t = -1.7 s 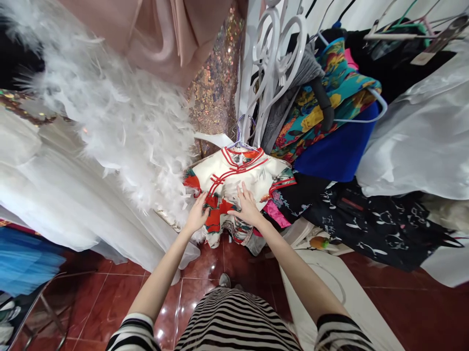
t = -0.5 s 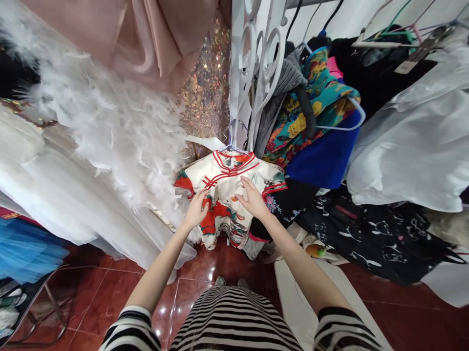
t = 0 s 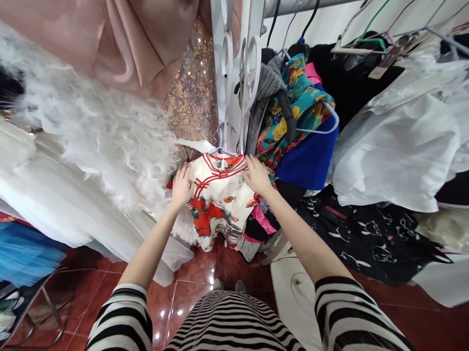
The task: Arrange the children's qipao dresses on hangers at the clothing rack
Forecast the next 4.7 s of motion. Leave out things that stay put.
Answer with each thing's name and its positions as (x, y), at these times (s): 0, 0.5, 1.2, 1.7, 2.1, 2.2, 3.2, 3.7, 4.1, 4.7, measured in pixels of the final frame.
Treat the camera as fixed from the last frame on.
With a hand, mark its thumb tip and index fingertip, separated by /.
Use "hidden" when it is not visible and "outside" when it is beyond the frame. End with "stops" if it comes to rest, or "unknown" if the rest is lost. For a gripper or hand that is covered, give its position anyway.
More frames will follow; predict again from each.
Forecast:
left hand: (189, 182)/(192, 165) (186, 171)/(189, 166) (187, 168)/(190, 167) (187, 167)/(189, 164) (188, 167)/(191, 164) (188, 167)/(191, 165) (186, 166)/(188, 165) (188, 168)/(191, 166) (188, 169)/(191, 166) (216, 165)/(221, 160)
right hand: (240, 171)/(242, 156) (252, 170)/(241, 160) (253, 169)/(244, 162) (254, 168)/(249, 167) (246, 167)/(248, 167) (247, 166)/(248, 167) (247, 165)/(248, 165) (247, 166)/(247, 168) stops

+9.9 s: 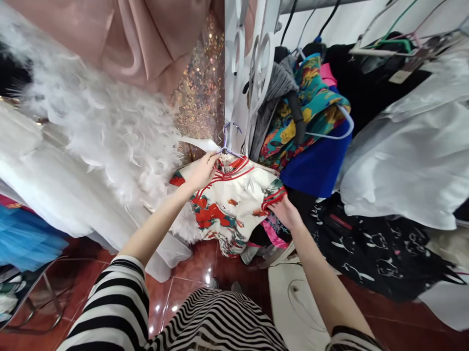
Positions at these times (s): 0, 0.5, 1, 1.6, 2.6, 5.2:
white qipao with red trim and flowers: (230, 200) (230, 202) (230, 203) (229, 200) (219, 201) (189, 168)
left hand: (213, 170)/(222, 159) (180, 174)/(186, 171) (181, 179)/(179, 173) (180, 175)/(180, 176) (174, 179)/(172, 183) (192, 132)/(195, 134)
right hand: (279, 191)/(269, 193) (285, 176)/(268, 179) (264, 175)/(260, 178) (278, 183)/(272, 181) (252, 213)/(248, 215) (195, 151)/(190, 150)

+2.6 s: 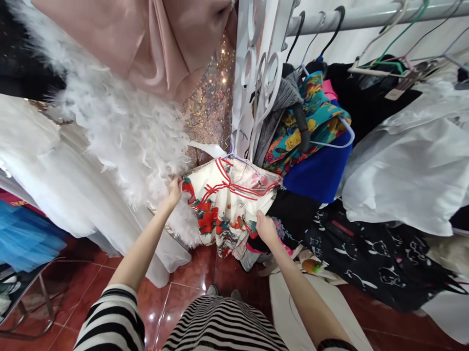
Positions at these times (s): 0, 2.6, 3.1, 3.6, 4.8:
white qipao with red trim and flowers: (224, 204) (196, 171) (191, 190) (192, 187) (182, 168)
pale pink floral qipao: (254, 180) (254, 180) (254, 180) (254, 180) (228, 200)
left hand: (182, 181)/(179, 185) (201, 137)/(203, 139) unknown
right hand: (256, 217)/(252, 219) (204, 155)/(198, 153) (201, 156)/(196, 148) (200, 156)/(198, 149) (264, 174)/(256, 165)

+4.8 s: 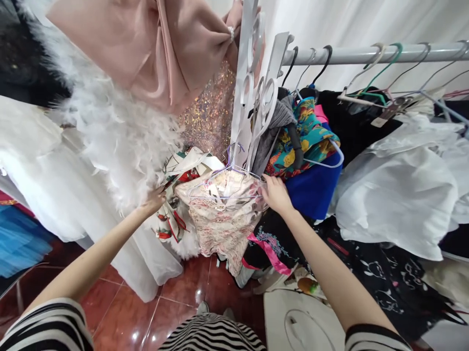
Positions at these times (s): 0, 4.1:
pale pink floral qipao: (222, 214) (233, 215)
left hand: (162, 200)/(165, 208) (191, 181)/(196, 181)
right hand: (260, 188)/(252, 179) (274, 199)/(269, 190)

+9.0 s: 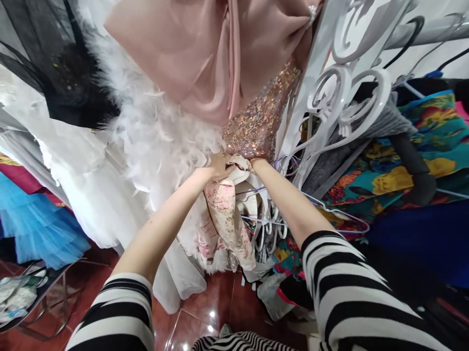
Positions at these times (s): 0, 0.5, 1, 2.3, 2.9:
pale pink floral qipao: (226, 216) (226, 216) (223, 214) (205, 215) (210, 227)

